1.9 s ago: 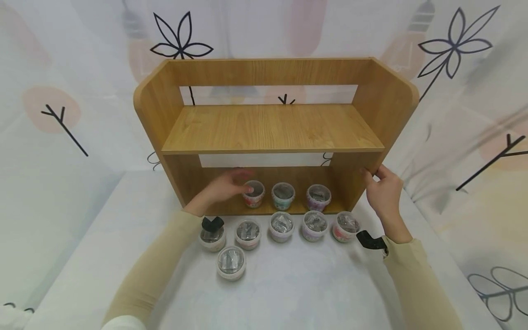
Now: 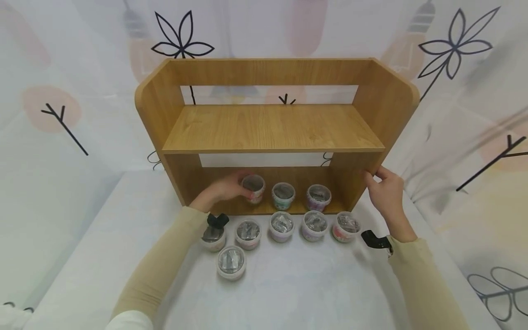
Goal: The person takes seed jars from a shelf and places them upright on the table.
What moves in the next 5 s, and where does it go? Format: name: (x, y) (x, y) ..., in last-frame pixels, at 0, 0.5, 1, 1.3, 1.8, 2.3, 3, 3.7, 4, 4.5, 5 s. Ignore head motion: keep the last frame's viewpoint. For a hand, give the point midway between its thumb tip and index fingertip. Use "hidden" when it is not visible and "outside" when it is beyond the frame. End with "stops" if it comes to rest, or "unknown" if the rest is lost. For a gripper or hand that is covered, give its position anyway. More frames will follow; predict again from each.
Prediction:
seed jar with pink label: (254, 189) (251, 186) (248, 189) (247, 192) (247, 198) (247, 210) (252, 230) (265, 245) (267, 249) (268, 253) (269, 257)
left hand: (262, 185) (260, 183) (256, 186) (255, 190) (255, 196) (256, 208) (263, 231) (275, 245) (277, 249) (278, 254) (280, 257)

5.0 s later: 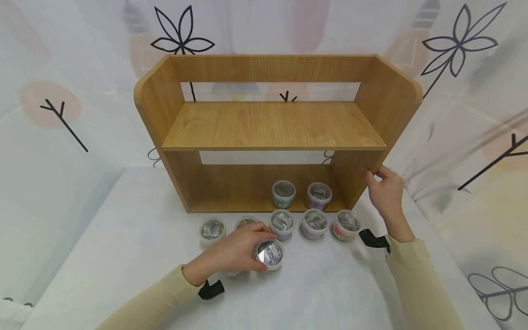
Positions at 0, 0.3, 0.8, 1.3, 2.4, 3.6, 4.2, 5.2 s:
seed jar with teal label: (284, 193) (284, 193) (284, 193) (284, 193) (284, 193) (282, 193) (284, 189) (302, 201)
left hand: (280, 255) (280, 253) (282, 244) (290, 226) (296, 184) (293, 189) (294, 186) (312, 196)

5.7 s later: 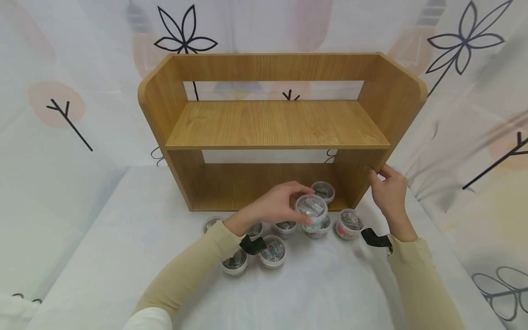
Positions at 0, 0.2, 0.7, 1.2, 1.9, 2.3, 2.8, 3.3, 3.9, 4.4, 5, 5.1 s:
seed jar with teal label: (311, 211) (312, 217) (311, 228) (309, 239) (309, 248) stops
left hand: (321, 208) (323, 215) (324, 229) (323, 239) (321, 247) (321, 249) (320, 238) (317, 216) (318, 192) (326, 184) (330, 188) (331, 188)

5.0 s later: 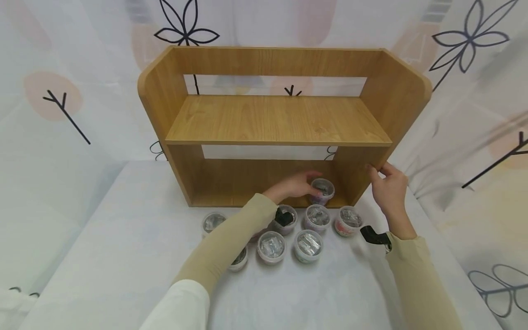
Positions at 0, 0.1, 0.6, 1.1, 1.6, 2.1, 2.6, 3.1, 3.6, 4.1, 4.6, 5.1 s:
seed jar with purple label: (322, 192) (322, 191) (322, 191) (323, 189) (327, 186) (330, 190) (335, 206) (340, 220) (343, 231) (343, 239) (343, 247) (344, 248)
left hand: (330, 185) (331, 186) (333, 188) (333, 187) (338, 184) (342, 190) (347, 206) (351, 221) (355, 233) (355, 241) (355, 248) (355, 250)

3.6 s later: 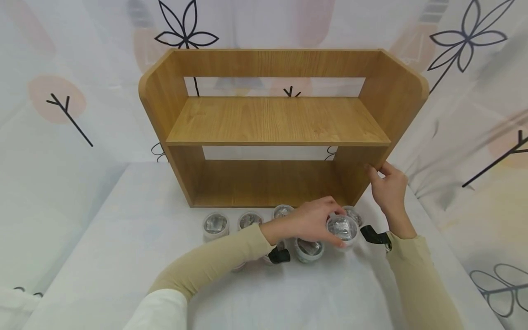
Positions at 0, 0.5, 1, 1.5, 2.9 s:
seed jar with purple label: (342, 231) (342, 239) (343, 247) (343, 248) (339, 246)
left hand: (354, 233) (355, 241) (355, 248) (355, 249) (317, 198)
right hand: (378, 162) (378, 161) (378, 161) (378, 160) (383, 174)

